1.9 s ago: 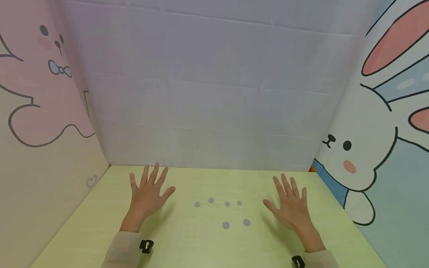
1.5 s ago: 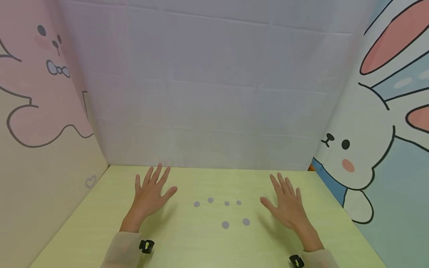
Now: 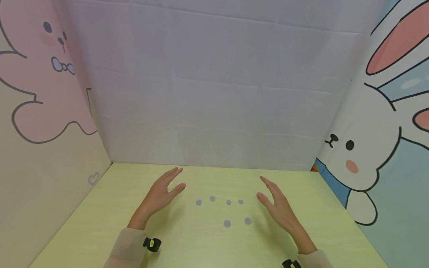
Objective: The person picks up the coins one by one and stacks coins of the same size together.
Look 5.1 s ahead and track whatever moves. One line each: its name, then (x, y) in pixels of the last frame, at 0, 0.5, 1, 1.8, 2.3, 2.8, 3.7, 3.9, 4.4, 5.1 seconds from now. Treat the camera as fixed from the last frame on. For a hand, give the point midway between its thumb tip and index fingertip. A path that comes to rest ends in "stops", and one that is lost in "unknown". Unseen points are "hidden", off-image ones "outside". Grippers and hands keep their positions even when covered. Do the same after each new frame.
left hand: (182, 177) (185, 178) (192, 183) (193, 193) (193, 187) (194, 185) (196, 191) (195, 192) (195, 195) (194, 198)
right hand: (259, 185) (254, 187) (248, 190) (234, 201) (226, 196) (221, 192) (214, 192) (212, 194) (208, 197) (204, 198)

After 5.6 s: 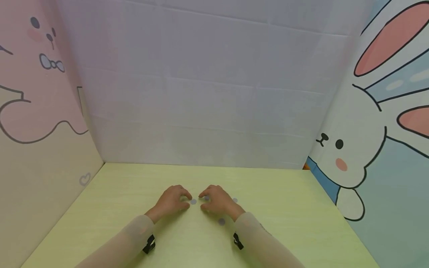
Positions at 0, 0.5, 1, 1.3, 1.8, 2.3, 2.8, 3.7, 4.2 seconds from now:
medium silver coin: (194, 202) (194, 202) (194, 202) (193, 203) (193, 204) (192, 207) (191, 210) (189, 213) (189, 215)
left hand: (189, 203) (189, 203) (190, 203) (190, 203) (190, 203) (189, 206) (188, 209) (187, 213) (187, 215)
right hand: (199, 203) (198, 204) (195, 203) (194, 203) (194, 203) (192, 206) (191, 209) (190, 213) (189, 214)

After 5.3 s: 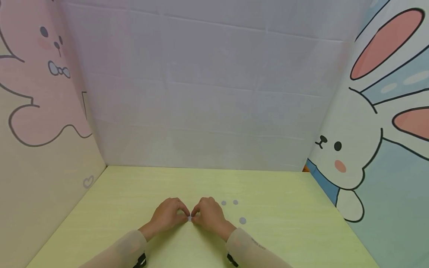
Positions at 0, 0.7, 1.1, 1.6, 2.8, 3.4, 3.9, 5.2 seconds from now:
medium silver coin: (190, 218) (189, 220) (188, 222) (187, 224) (181, 232) stops
left hand: (187, 219) (186, 220) (186, 221) (185, 224) (180, 232) (176, 234) stops
right hand: (191, 218) (190, 220) (190, 221) (188, 224) (183, 232) (179, 233) (179, 233) (210, 208)

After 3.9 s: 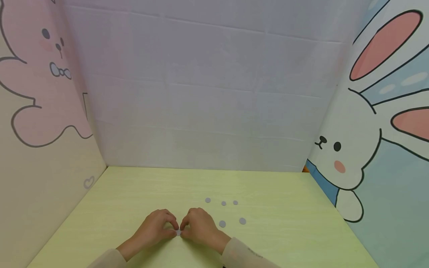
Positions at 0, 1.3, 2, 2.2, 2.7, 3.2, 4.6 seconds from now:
right hand: (179, 232) (210, 208) (223, 205) (227, 205) (230, 203) (234, 203) (231, 211)

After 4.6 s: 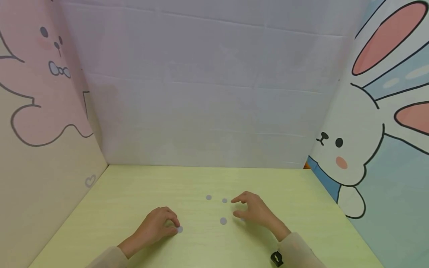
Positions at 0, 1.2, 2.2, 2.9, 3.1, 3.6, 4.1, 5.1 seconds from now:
medium silver coin: (208, 197) (208, 197) (208, 197) (209, 198) (209, 198) (209, 199) (209, 202) (205, 209)
right hand: (232, 208) (213, 197) (208, 198) (207, 198) (208, 199) (208, 200) (208, 202) (203, 209)

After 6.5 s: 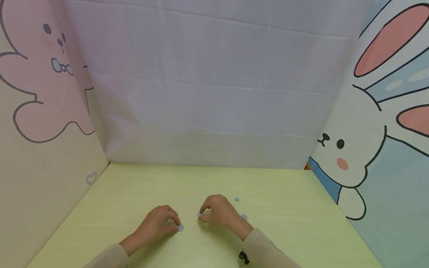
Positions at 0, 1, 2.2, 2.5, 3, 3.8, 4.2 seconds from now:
medium silver coin: (200, 216) (194, 221) (184, 226) (183, 227) stops
right hand: (199, 216) (193, 223) (185, 226) (183, 227) (182, 227) stops

